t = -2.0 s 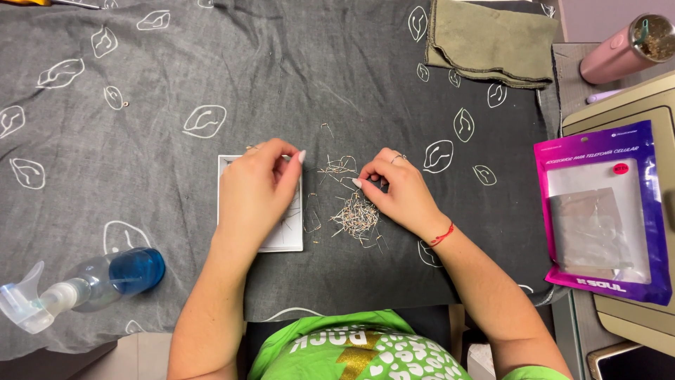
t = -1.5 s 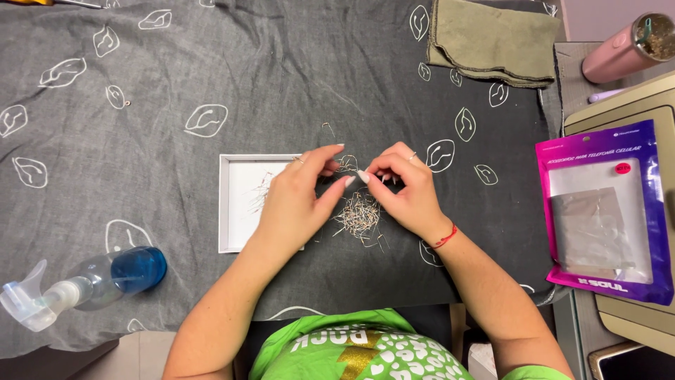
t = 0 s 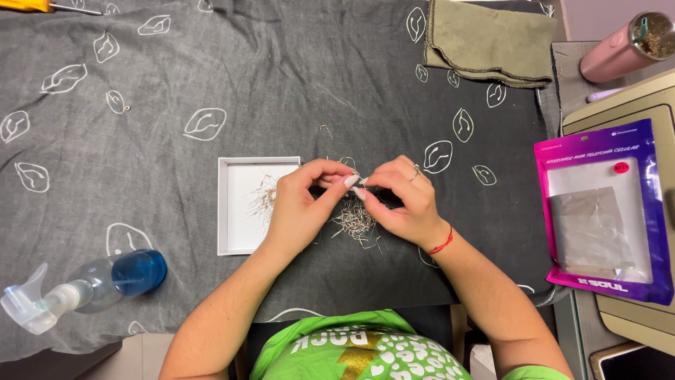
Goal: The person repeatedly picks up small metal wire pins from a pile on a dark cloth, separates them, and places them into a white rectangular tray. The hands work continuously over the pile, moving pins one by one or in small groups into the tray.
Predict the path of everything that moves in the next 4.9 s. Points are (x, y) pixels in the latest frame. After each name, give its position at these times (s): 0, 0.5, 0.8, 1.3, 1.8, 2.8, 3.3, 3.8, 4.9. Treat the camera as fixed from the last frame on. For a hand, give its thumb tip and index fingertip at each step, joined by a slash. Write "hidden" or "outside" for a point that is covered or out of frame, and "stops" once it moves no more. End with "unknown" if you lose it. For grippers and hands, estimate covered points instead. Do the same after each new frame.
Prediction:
small metal wire pin: (359, 183) (363, 179) (365, 180) (367, 180) (367, 180) (370, 189) (373, 191) (372, 184) (369, 182)
left hand: (353, 178)/(354, 169) (354, 185)/(358, 178) (355, 187)/(361, 184) (357, 190)/(362, 186) (357, 190)/(360, 175) (363, 193)/(363, 192) (365, 196)/(365, 195) (361, 192)/(362, 189) (358, 190)/(360, 189)
right hand: (359, 188)/(365, 185) (372, 176)/(368, 178) (376, 173)/(374, 175) (375, 170)/(370, 177) (374, 168)/(372, 171) (369, 182)/(373, 178) (372, 182)/(373, 180) (377, 175)/(372, 176) (372, 173)/(372, 177)

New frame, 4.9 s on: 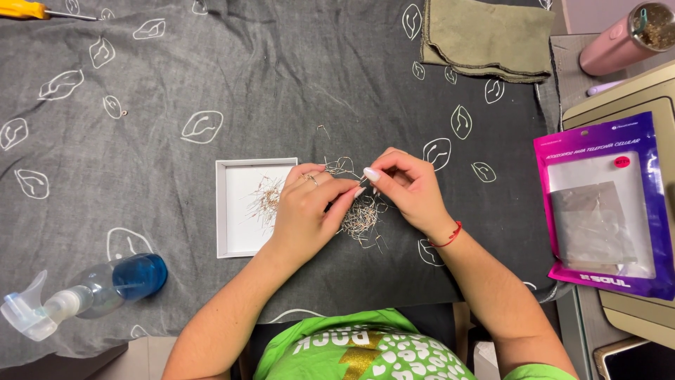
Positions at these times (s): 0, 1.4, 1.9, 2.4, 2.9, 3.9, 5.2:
small metal wire pin: (365, 180) (276, 191) hidden hidden hidden hidden hidden
small metal wire pin: hidden hidden hidden hidden (339, 166) (349, 172) (351, 176)
left hand: (354, 189)/(356, 188) (269, 195)/(261, 201) (277, 166)/(263, 179) (326, 172)/(322, 162) (335, 176)/(335, 163) (341, 182)/(348, 172) (339, 178)/(346, 171)
right hand: (369, 172)/(368, 175) (356, 176)/(350, 162) (343, 196)/(345, 162) (350, 182)/(347, 150) (343, 192)/(340, 163) (356, 176)/(357, 166) (353, 195)/(353, 189)

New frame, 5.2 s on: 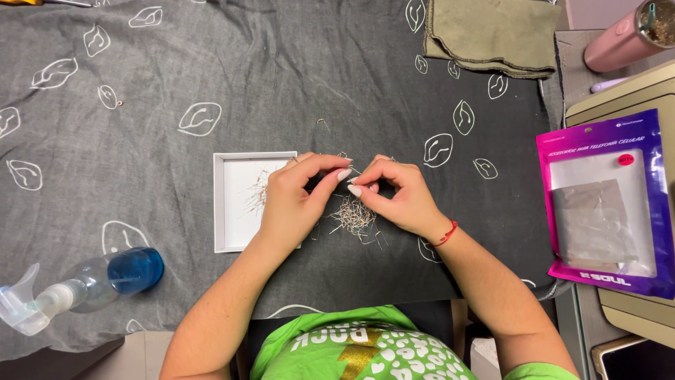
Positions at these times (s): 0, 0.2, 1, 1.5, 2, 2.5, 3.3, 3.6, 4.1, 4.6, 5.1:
left hand: (342, 172)/(349, 165) (342, 173)/(350, 166) (345, 174)/(350, 162) (345, 176)/(353, 164) (345, 179)/(353, 164) (339, 168)/(342, 155) (346, 177)/(348, 168) (344, 176)/(345, 167) (344, 176)/(342, 163) (343, 170)/(338, 154) (340, 169)/(334, 154)
right hand: (355, 190)/(356, 184) (355, 191)/(355, 186) (356, 182)/(357, 180) (356, 183)/(358, 183) (357, 183)/(357, 181) (354, 183)/(354, 179) (354, 176)/(352, 172) (352, 177)/(350, 174) (354, 184)/(353, 181) stops

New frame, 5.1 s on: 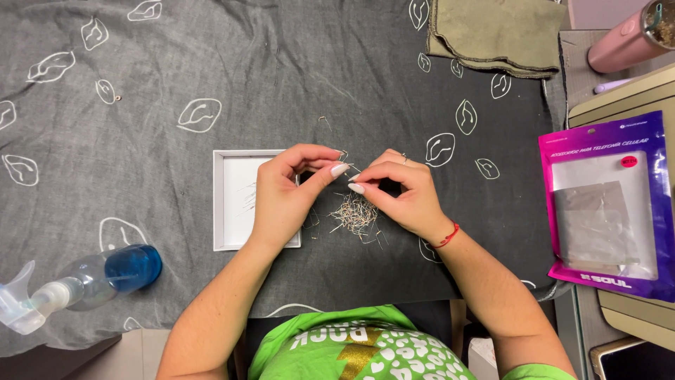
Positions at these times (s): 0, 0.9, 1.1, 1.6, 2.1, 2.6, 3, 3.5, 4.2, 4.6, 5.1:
small metal wire pin: (352, 169) (291, 158) hidden hidden hidden hidden hidden hidden hidden hidden hidden
small metal wire pin: hidden hidden hidden hidden hidden hidden (348, 163) (352, 174) (359, 174) (359, 179) (356, 181)
left hand: (343, 167)/(337, 151) (286, 163)/(294, 153) (281, 174)/(284, 168) (290, 160)/(287, 161) (308, 156)/(302, 161) (314, 156)/(309, 160) (331, 167)/(338, 158) (341, 179)/(347, 173) (343, 180)/(348, 177) stops
right hand: (355, 186)/(357, 181) (363, 168)/(363, 160) (360, 173)/(360, 164) (348, 176)/(343, 155) (343, 189)/(343, 160) (345, 186)/(344, 160) (359, 169)/(358, 164) (359, 180)/(361, 167) (366, 175)/(364, 164) (367, 182)/(359, 180) (361, 188)/(357, 192)

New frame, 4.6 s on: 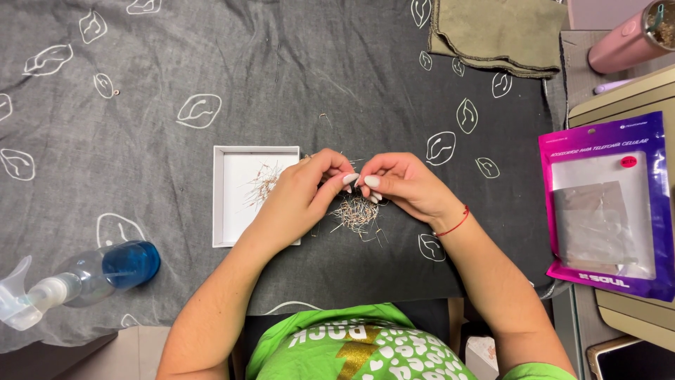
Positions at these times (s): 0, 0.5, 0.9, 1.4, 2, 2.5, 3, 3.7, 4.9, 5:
small metal wire pin: (360, 177) (357, 179) (354, 173) (356, 168) (356, 169) (356, 165) (356, 166) (336, 156) (353, 173) (349, 170)
left hand: (349, 177)/(350, 175) (349, 176)/(349, 175) (345, 172)/(345, 172) (346, 170)/(345, 166) (349, 171)/(354, 170) (349, 169)/(358, 174) (347, 169)/(355, 182) (330, 161)/(328, 152) (345, 170)/(343, 157) (343, 169)/(337, 156)
right hand: (368, 180)/(359, 178) (362, 186)/(357, 190) (360, 179)/(352, 184) (365, 172)/(354, 186) (361, 172)/(354, 185) (361, 168)/(356, 180) (361, 169)/(357, 182) (369, 164)/(360, 174) (358, 179)/(360, 193) (356, 181)/(360, 195)

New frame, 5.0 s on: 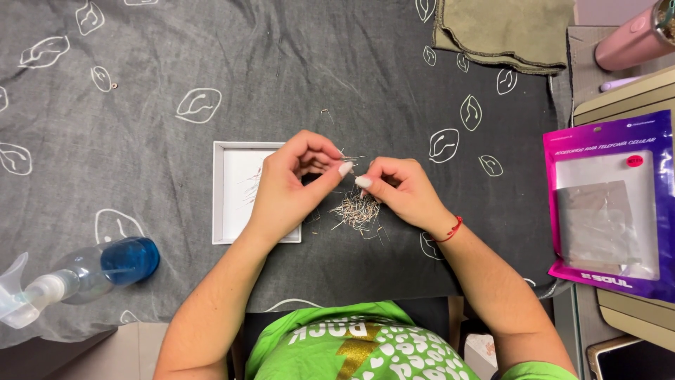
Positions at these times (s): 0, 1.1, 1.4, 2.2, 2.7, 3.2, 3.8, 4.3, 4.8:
small metal wire pin: (352, 166) (279, 171) hidden hidden hidden hidden hidden hidden hidden
small metal wire pin: hidden hidden hidden hidden (333, 176) (352, 181) (360, 183) (365, 177) (371, 176)
left hand: (346, 165)/(340, 152) (274, 175)/(270, 167) (288, 155)/(278, 156) (310, 193)/(308, 179) (329, 178)/(325, 175) (350, 187)/(352, 181) (354, 181)/(361, 169) (354, 181)/(366, 174) (359, 183)/(370, 179)
right hand: (359, 178)/(362, 192) (358, 168)/(359, 160) (357, 170)/(357, 156) (355, 171)/(356, 158) (354, 170)/(354, 155) (348, 193)/(353, 166) (353, 192)/(364, 179) (371, 178)/(372, 176) (378, 164)/(378, 168)

